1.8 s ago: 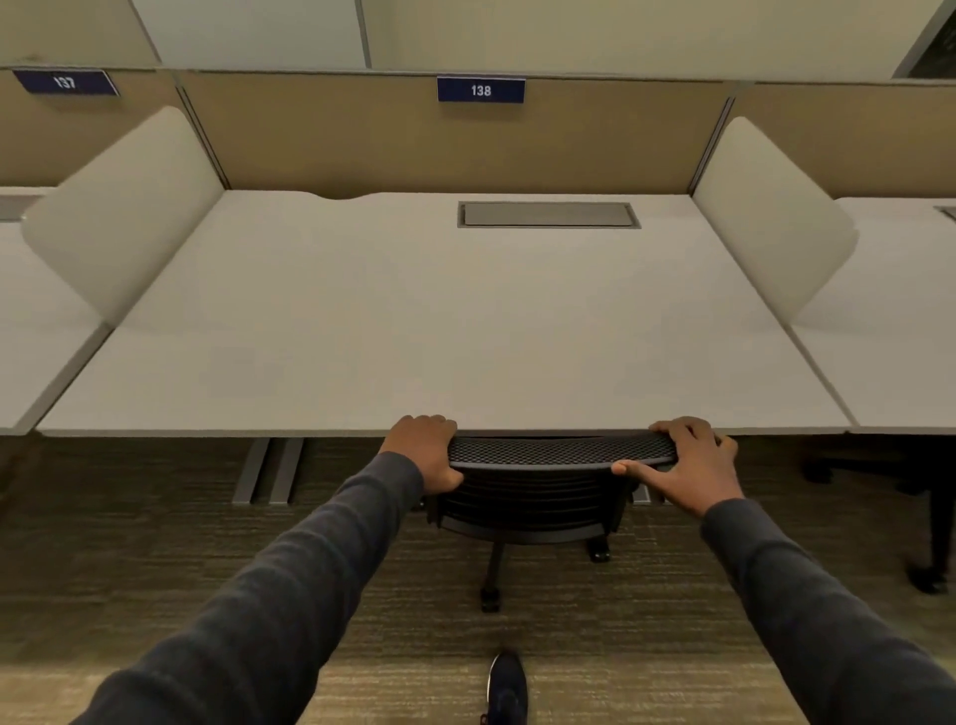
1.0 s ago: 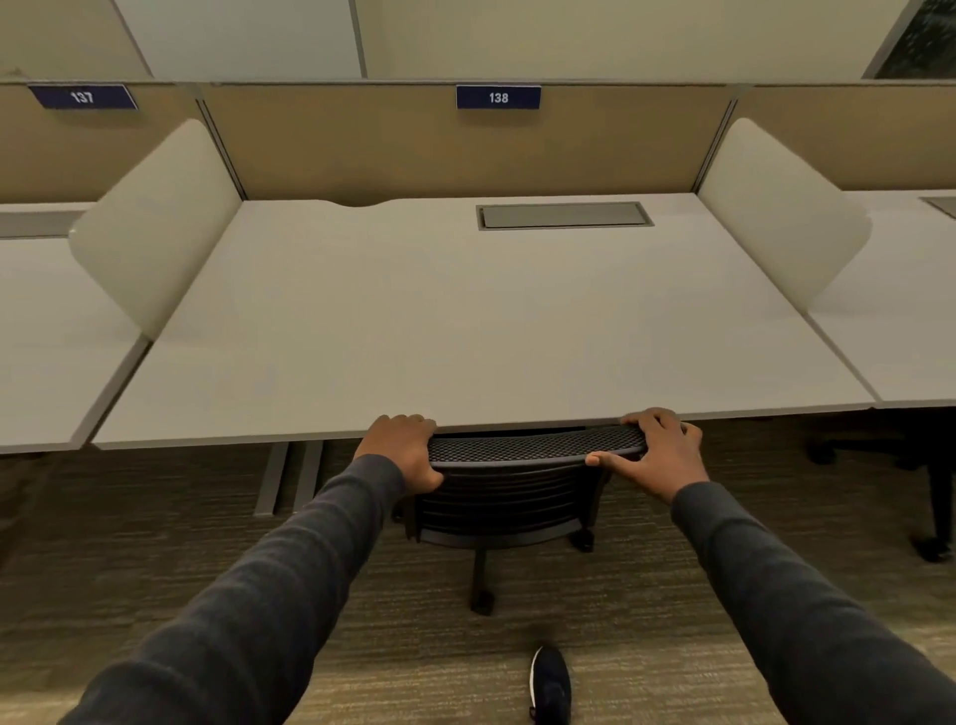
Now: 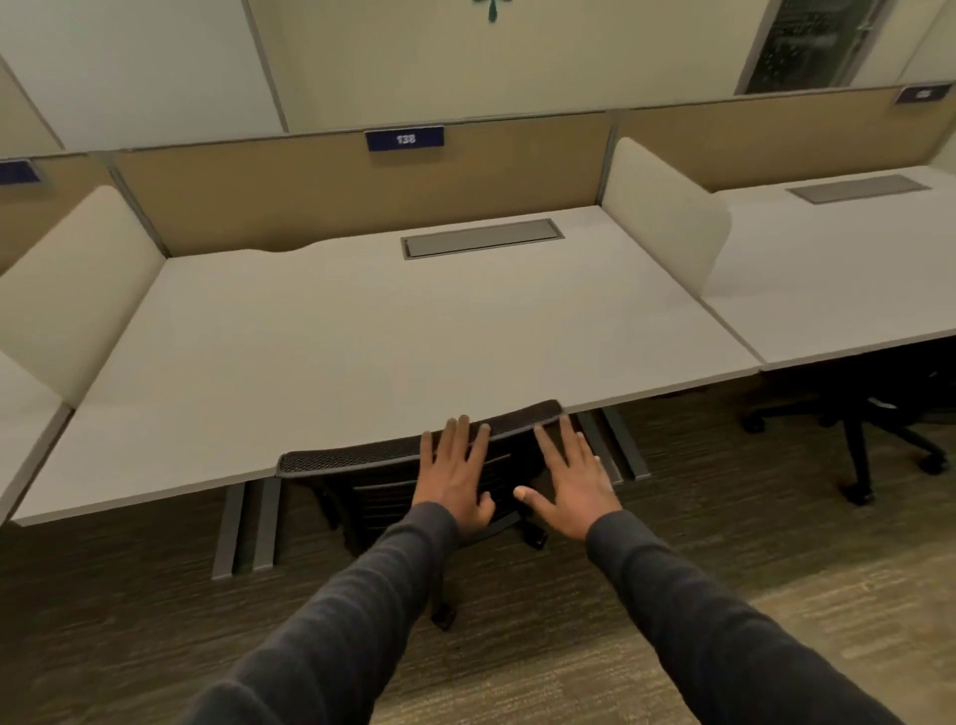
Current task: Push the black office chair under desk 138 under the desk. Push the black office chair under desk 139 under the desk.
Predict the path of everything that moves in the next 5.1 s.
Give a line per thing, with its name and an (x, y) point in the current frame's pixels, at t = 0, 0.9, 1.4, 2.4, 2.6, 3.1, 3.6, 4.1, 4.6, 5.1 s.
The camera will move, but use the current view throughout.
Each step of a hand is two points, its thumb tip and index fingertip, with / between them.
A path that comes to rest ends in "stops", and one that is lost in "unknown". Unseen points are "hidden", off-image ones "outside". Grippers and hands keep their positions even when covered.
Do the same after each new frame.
black office chair: (881, 386) (881, 386) (881, 386) (881, 386) outside outside outside outside outside outside
left hand: (491, 495)/(482, 424) (871, 504)/(859, 437) (939, 432)/(930, 381) outside outside outside outside outside outside outside
right hand: (517, 489)/(541, 425) (925, 508)/(948, 457) outside outside outside outside outside outside outside outside

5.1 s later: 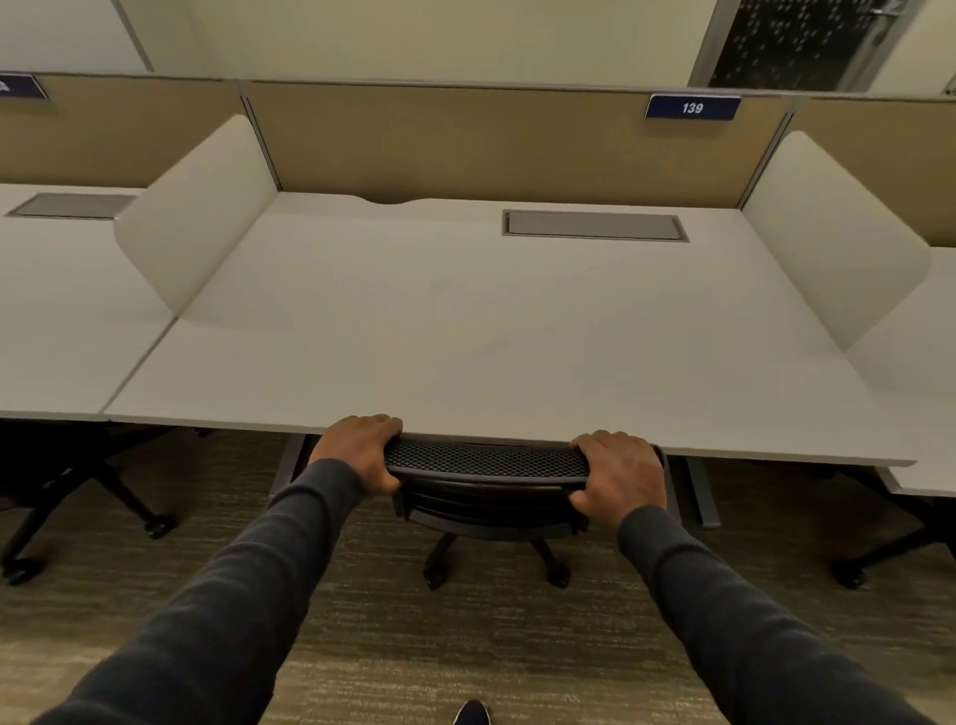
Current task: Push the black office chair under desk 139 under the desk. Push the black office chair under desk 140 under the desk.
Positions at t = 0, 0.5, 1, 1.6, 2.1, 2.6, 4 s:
black office chair: (490, 493) (495, 495) (421, 458) stops
black office chair: (929, 526) (929, 526) (929, 526) (929, 526) (929, 526) outside outside
left hand: (402, 475)/(396, 451) (438, 479)/(432, 446) (693, 527)/(673, 445) outside outside outside outside
right hand: (573, 494)/(580, 458) (570, 491)/(575, 445) (716, 577)/(736, 497) outside outside outside outside

